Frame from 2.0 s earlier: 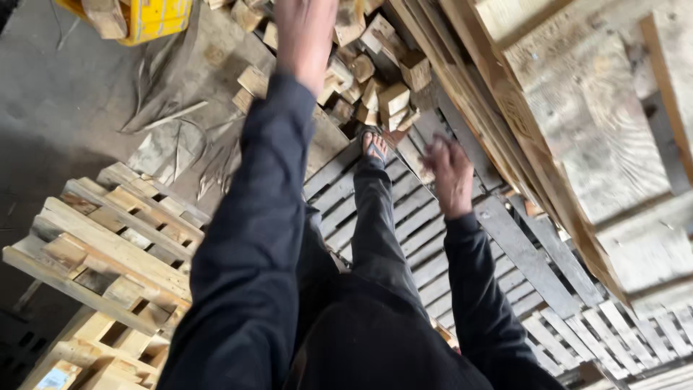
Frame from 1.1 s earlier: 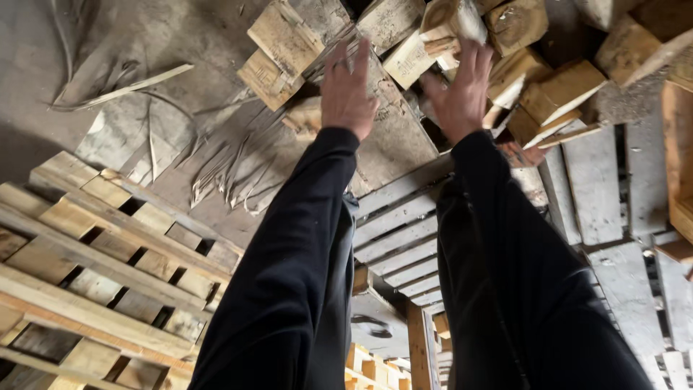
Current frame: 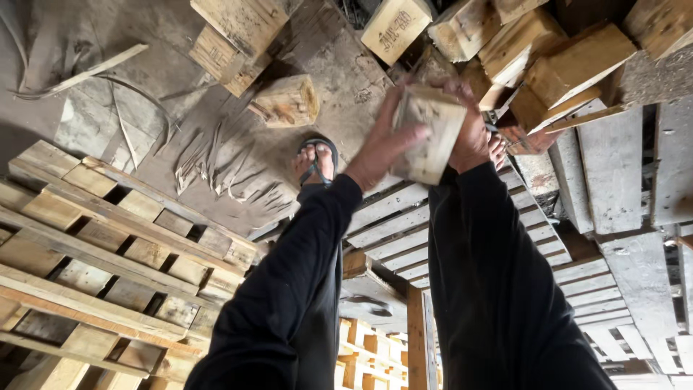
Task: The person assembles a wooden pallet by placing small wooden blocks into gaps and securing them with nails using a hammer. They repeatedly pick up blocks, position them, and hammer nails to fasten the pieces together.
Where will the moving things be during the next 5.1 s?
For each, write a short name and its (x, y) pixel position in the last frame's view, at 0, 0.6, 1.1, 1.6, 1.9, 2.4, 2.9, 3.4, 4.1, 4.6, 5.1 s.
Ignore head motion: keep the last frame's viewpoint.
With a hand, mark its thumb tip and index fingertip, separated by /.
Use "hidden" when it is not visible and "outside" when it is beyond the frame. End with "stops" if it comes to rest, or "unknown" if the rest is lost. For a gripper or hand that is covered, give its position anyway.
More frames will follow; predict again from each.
stamped tan wooden block: (433, 78) (434, 125) (462, 141) (451, 156) (425, 167) (359, 166) (348, 155) (403, 179) hidden hidden hidden
grey-faced wooden block with nails: (428, 135) (490, 170) (521, 169) (507, 191) (472, 210) (372, 194) (363, 184) (476, 285) hidden hidden hidden
pale wooden block with nail holes: (518, 7) (518, 7) (513, 13) (427, 14) (409, 49) stops
weathered yellowish wooden block: (227, 60) (227, 60) (227, 60) (227, 60) (227, 60) (221, 49) (228, 41) (46, 313) hidden hidden hidden
left hand: (419, 124)/(402, 75) (406, 86)/(368, 43) (502, 22)/outside (430, 67)/(382, 1) (356, 91)/(327, 41) (260, 78)/(201, 26) (276, 71)/(205, 8) (271, 253)/(127, 154) unknown
right hand: (452, 82)/(430, 79) (476, 90)/(439, 96) (505, 106)/(469, 109) (503, 126)/(463, 131) (478, 136)/(441, 146) (395, 106)/(365, 129) (389, 91)/(362, 111) (474, 151)/(443, 139) unknown

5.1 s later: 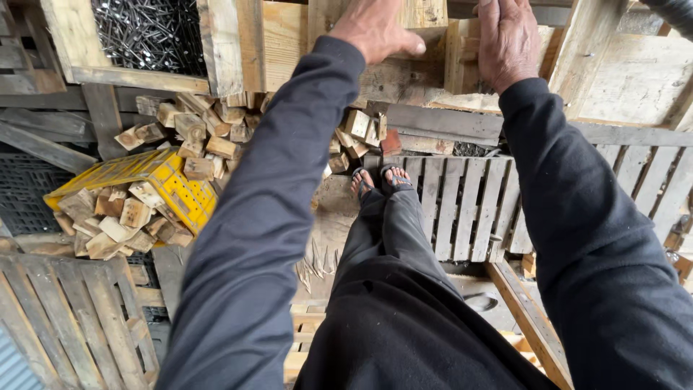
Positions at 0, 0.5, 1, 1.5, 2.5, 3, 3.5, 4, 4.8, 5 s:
claw hammer: (666, 13) (666, 13) (666, 13) (666, 13) (532, 24) outside outside (545, 33) outside (685, 66)
stamped tan wooden block: (466, 56) (469, 51) (456, 49) (457, 49) (474, 32) (474, 32) (474, 32) (474, 32) (474, 32) (472, 38)
weathered yellowish wooden block: (422, 13) (402, 7) (376, 44) (351, 34) (390, 43) (391, 49) (390, 48) (393, 49) (376, 23) (376, 23)
left hand: (417, 46)/outside outside/(396, 4) (337, 27)/(374, 46) (386, 62)/(302, 33) (427, 59)/(343, 45) (426, 71)/(347, 49) (425, 74)/(352, 47) (430, 74)/(355, 51) (437, 46)/(375, 10) (454, 75)/(414, 5)
right hand: (493, 1)/(486, 9) outside/(480, 13) outside/(461, 12) outside/(446, 8) (546, 108)/(542, 85) outside (644, 106)/(605, 82) (542, 82)/(526, 87) (648, 70)/(635, 80) (639, 102)/(630, 121)

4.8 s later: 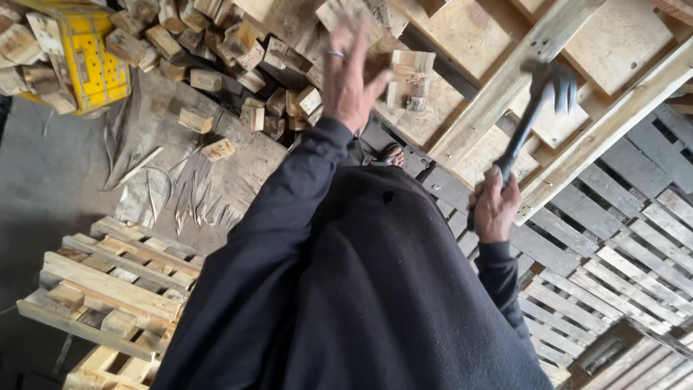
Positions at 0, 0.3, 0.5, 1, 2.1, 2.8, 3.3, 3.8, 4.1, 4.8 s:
claw hammer: (524, 128) (506, 171) (499, 168) (493, 139) (437, 72) (594, 132) (608, 132) (610, 96) (426, 89) (497, 77)
stamped tan wooden block: (409, 79) (408, 79) (407, 80) (358, 19) (357, 21) (363, 24) (361, 20) (368, 16) stops
left hand: (389, 75)/(355, 15) (392, 106)/(386, 32) (390, 108)/(389, 35) (359, 61)/outside (368, 80)/outside (363, 76)/outside (364, 73)/outside (370, 71)/outside (371, 66)/outside (369, 67)/outside
right hand: (494, 168)/(488, 173) (489, 193)/(480, 205) (487, 187)/(478, 199) (469, 179)/(468, 184) (430, 129)/(438, 134) (496, 140)/(488, 133) (505, 149)/(507, 130) (502, 142)/(503, 126) (420, 129)/(427, 123) (443, 144)/(450, 131)

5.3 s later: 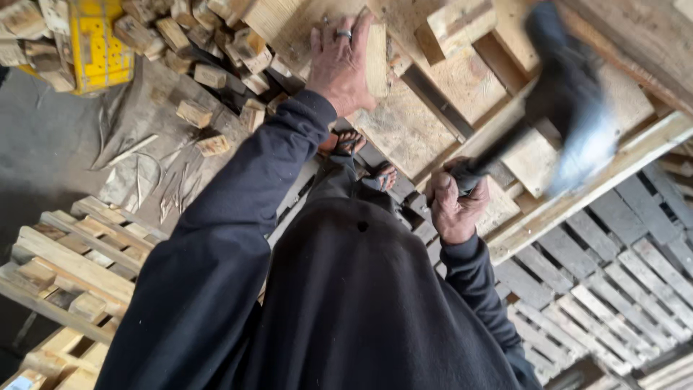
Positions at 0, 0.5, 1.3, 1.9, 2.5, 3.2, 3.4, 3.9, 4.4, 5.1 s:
claw hammer: (514, 135) (505, 137) (419, 160) (415, 143) (434, 149) (409, 127) (456, 122) (444, 127) (436, 129) (418, 159)
left hand: (369, 104)/(365, 11) (371, 100)/(364, 9) (370, 98)/(374, 10) (373, 101)/(378, 11) (369, 109)/(374, 57) (360, 93)/(365, 37) (363, 96)/(365, 34) (358, 100)/(361, 38) (360, 101)/(367, 37) (372, 96)/(332, 35)
right hand: (439, 179)/(441, 171) (452, 183)/(448, 175) (404, 189)/(411, 188) (401, 187)/(408, 189) (412, 193)/(416, 192) (419, 161)/(410, 167) (431, 173)/(432, 167) (418, 174)/(420, 173) (415, 177)/(417, 172) (411, 188)/(409, 196)

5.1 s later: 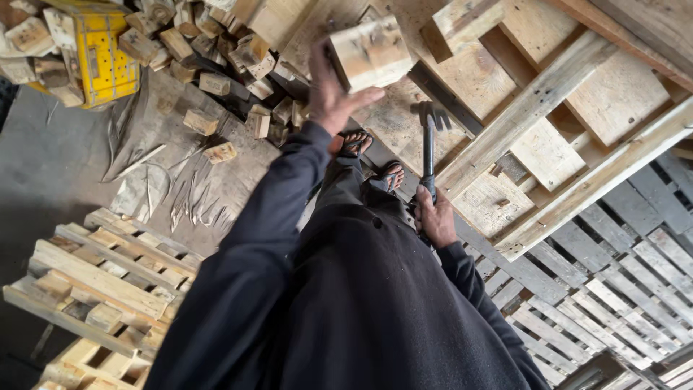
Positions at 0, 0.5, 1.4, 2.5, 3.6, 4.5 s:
claw hammer: (428, 157) (596, 205) (593, 185) (451, 68) (582, 103) (484, 16)
stamped tan wooden block: (370, 54) (378, 70) (385, 63) (391, 53) (389, 35) (394, 31)
left hand: (379, 95)/(336, 35) (383, 102)/(346, 61) (389, 103)/(349, 53) (391, 89)/(345, 45) (407, 80)/(356, 30) (409, 72)/(354, 27)
right hand: (422, 187)/(420, 195) (523, 217)/(499, 181) (511, 197)/(500, 148) (456, 136)/(450, 137) (506, 155)/(479, 130) (471, 125)/(466, 122)

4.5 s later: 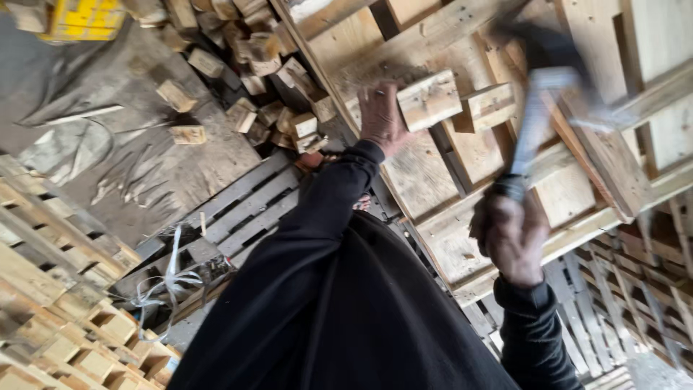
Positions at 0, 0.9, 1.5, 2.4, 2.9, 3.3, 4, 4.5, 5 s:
claw hammer: (531, 130) (480, 146) (458, 161) (454, 270) (452, 263) (454, 261) (457, 263) (487, 226) (455, 190)
stamped tan wooden block: (429, 100) (428, 105) (427, 107) (471, 192) (490, 188) stops
grey-faced wooden block with nails: (486, 107) (486, 107) (486, 107) (486, 107) (486, 107) (476, 126) (414, 104) (422, 110) (412, 120)
left hand: (427, 134)/(396, 83) (418, 136)/(393, 85) (420, 137)/(397, 92) (443, 187)/(433, 185) (456, 153)/(455, 104) (462, 109)/(451, 89) (371, 75)/(365, 99) (406, 137)/(392, 86) (399, 152)/(374, 103)
right hand: (503, 206)/(488, 198) (469, 209)/(459, 211) (439, 199)/(431, 202) (433, 287)/(420, 291) (437, 278)/(426, 284) (436, 276)/(422, 282) (439, 273)/(424, 279) (458, 259)/(446, 259) (444, 221)/(438, 226)

